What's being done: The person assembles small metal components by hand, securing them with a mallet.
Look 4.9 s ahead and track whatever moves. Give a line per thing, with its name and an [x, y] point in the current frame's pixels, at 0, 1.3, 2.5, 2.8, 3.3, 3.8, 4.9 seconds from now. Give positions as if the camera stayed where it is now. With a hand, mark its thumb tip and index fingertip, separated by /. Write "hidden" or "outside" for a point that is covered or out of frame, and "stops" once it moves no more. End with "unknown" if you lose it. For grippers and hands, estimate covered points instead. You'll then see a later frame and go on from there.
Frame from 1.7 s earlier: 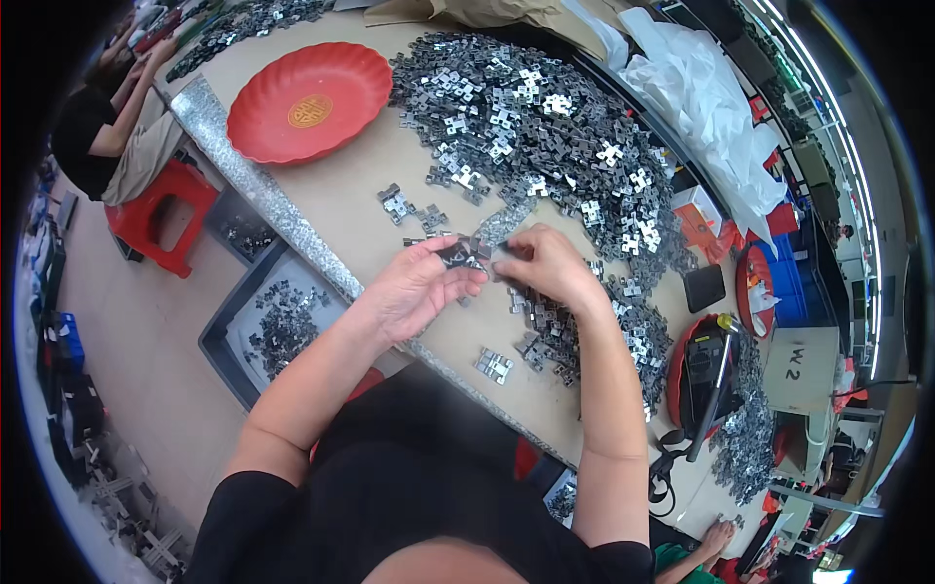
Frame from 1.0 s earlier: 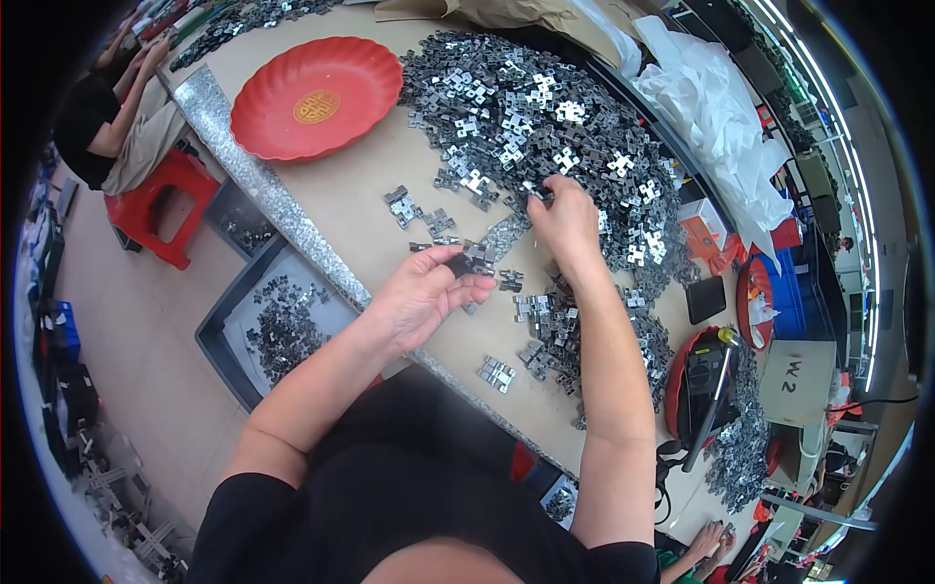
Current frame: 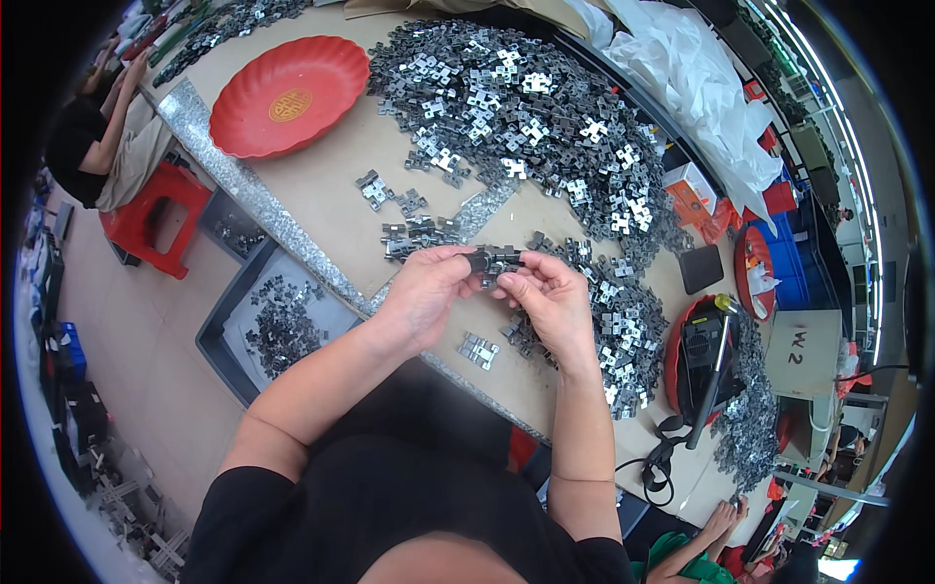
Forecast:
small metal hinge piece: [492, 258] [495, 257] [491, 257] [492, 263] [487, 272] [493, 285] hidden
notched metal plate: [504, 264] [502, 266] [498, 267] [501, 270] [495, 274] [501, 285] hidden
left hand: [471, 266]/[486, 259] [474, 261]/[487, 262] [468, 260]/[480, 262] [471, 274]/[488, 271] [471, 298]/[488, 278] [461, 306]/[480, 296] [459, 250]/[473, 245]
right hand: [506, 278]/[513, 255] [510, 284]/[517, 261] [503, 282]/[510, 261] [508, 281]/[509, 267] [500, 287]/[498, 281] [501, 299]/[504, 301] [497, 185]/[511, 173]

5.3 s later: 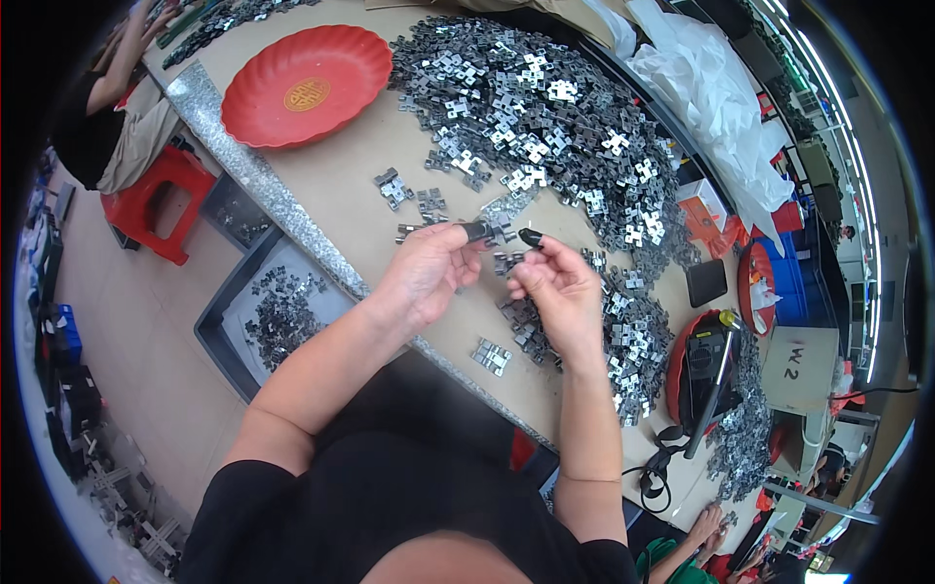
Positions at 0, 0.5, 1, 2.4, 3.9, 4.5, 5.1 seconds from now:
small metal hinge piece: [498, 232] [511, 257] [511, 271] [520, 277] hidden hidden hidden
notched metal plate: [510, 263] [515, 271] [516, 276] [525, 282] hidden hidden hidden
small metal hinge piece: hidden hidden hidden hidden [473, 250] [484, 268] [490, 297]
notched metal plate: hidden hidden hidden hidden [490, 268] [496, 280] [497, 298]
left hand: [472, 231]/[486, 231] [493, 257]/[503, 260] [496, 283]/[507, 274] [423, 267]/[438, 246] [460, 265]/[488, 249] [460, 287]/[498, 271] [470, 330]/[481, 313]
right hand: [522, 267]/[532, 238] [522, 276]/[524, 258] [524, 281]/[520, 272] [536, 282]/[542, 271] [498, 280]/[502, 261] [505, 289]/[501, 274] [502, 308]/[502, 295]

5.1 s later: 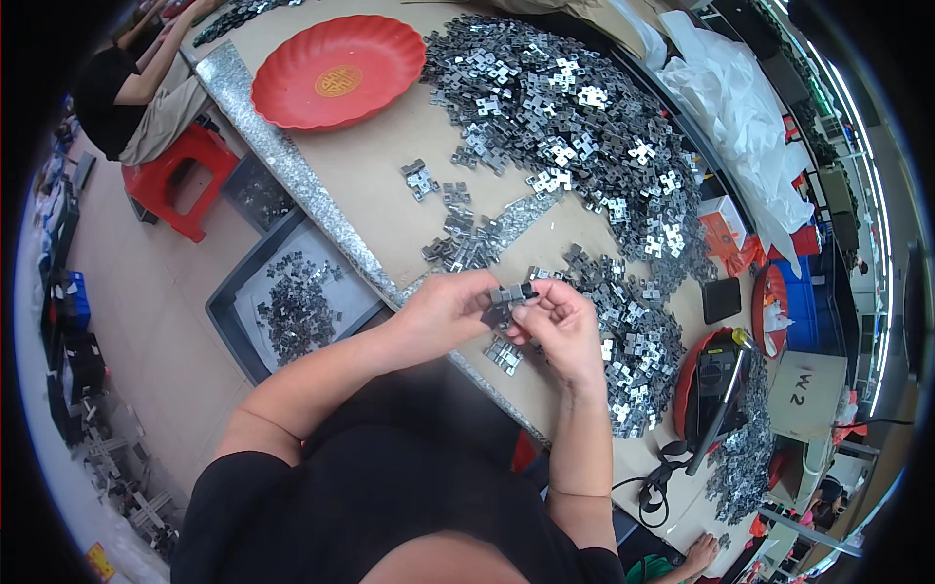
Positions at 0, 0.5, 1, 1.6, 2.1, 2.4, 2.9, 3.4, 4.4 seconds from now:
small metal hinge piece: hidden hidden hidden hidden [526, 221] [539, 257] [533, 257] [539, 262] [537, 281]
notched metal plate: hidden hidden hidden [541, 186] [543, 271] [547, 267] [540, 266] [546, 265] [546, 281]
left hand: [485, 326]/[497, 310] [458, 303]/[477, 288] [486, 263]/[491, 255] [478, 240]/[493, 233] [523, 223]/[530, 213] [527, 257]/[535, 248] [517, 254]/[522, 253] [520, 270]/[530, 267] [524, 310]/[535, 300]
right hand: [518, 307]/[519, 294] [524, 298]/[532, 289] [560, 299]/[570, 289] [542, 193]/[560, 192] [561, 270]/[561, 249] [555, 274]/[560, 260] [549, 275]/[552, 260] [549, 279]/[548, 269] [547, 296]/[547, 289]

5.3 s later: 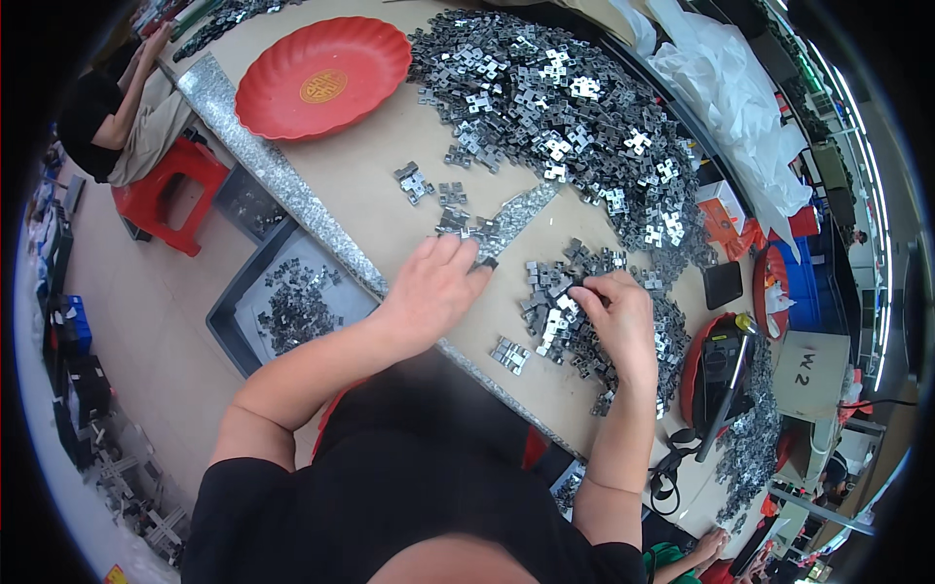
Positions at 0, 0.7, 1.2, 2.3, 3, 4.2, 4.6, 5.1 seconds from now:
small metal hinge piece: hidden [499, 267] [496, 248] [530, 244] [527, 266] [528, 291] [537, 273] hidden
notched metal plate: hidden hidden [560, 179] [545, 263] [535, 274] [537, 291] [544, 273] hidden
left hand: [468, 290]/[482, 273] [499, 264]/[512, 265] [491, 247]/[506, 246] [513, 244]/[525, 242] [517, 260]/[525, 267] [504, 317]/[527, 309] [488, 284]/[510, 276] [488, 228]/[504, 214]
right hand: [582, 292]/[591, 284] [548, 182]/[576, 178] [564, 182]/[569, 187] [550, 275]/[561, 260] [537, 290]/[547, 261] [540, 303]/[542, 298] [542, 296]/[541, 296] [571, 211]/[580, 200]

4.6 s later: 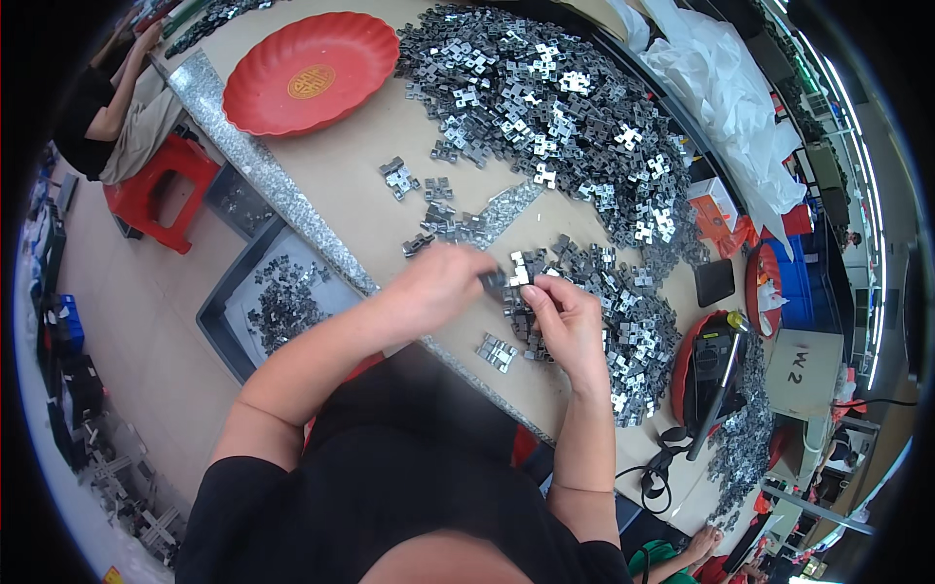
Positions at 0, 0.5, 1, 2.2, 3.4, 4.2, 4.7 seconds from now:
small metal hinge piece: hidden hidden [495, 237] [507, 257] [531, 266] hidden hidden
notched metal plate: hidden hidden [548, 173] [520, 261] [538, 270] hidden hidden
small metal hinge piece: hidden hidden hidden hidden hidden [456, 234] [501, 265]
notched metal plate: hidden hidden hidden hidden hidden [524, 191] [517, 268]
left hand: [472, 280]/[495, 273] [472, 224]/[488, 210] [492, 248]/[500, 225] [503, 266]/[510, 253] [432, 274]/[446, 246] [445, 255]/[470, 224] [489, 265]/[507, 246]
right hand: [527, 292]/[526, 292] [556, 207]/[565, 195] [554, 199]/[553, 188] [532, 265]/[528, 264] [550, 265]/[555, 262] [529, 192]/[537, 177] [527, 274]/[523, 260]

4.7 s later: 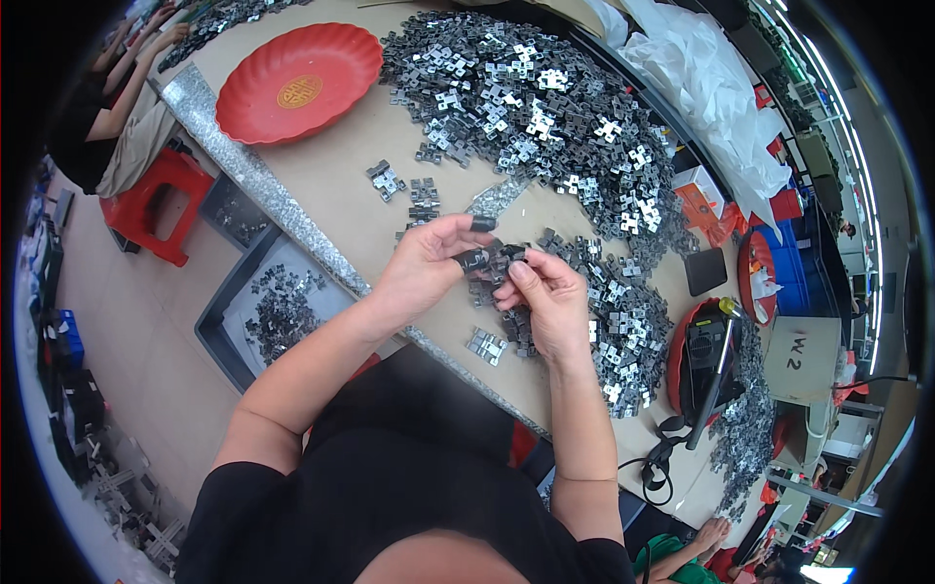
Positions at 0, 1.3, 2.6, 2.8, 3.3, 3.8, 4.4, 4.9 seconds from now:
small metal hinge piece: [489, 260] [493, 262] [479, 300] [475, 301] hidden hidden hidden hidden
notched metal plate: [505, 263] [503, 270] [487, 299] [484, 301] hidden hidden hidden hidden
small metal hinge piece: hidden hidden hidden hidden hidden [454, 244] [480, 249] [485, 261]
notched metal plate: hidden hidden hidden hidden hidden [532, 167] [496, 259] [497, 264]
left hand: [478, 261]/[494, 241] [470, 277]/[503, 267] [465, 331]/[479, 318] [456, 330]/[473, 317] [431, 286]/[438, 256] [441, 273]/[463, 244] [474, 263]/[483, 243] [472, 269]/[488, 259]
right hand: [515, 268]/[511, 255] [509, 281]/[508, 264] [491, 310]/[492, 303] [486, 309]/[490, 304] [526, 237]/[540, 234] [528, 177]/[544, 154] [503, 270]/[510, 261] [497, 278]/[508, 270]

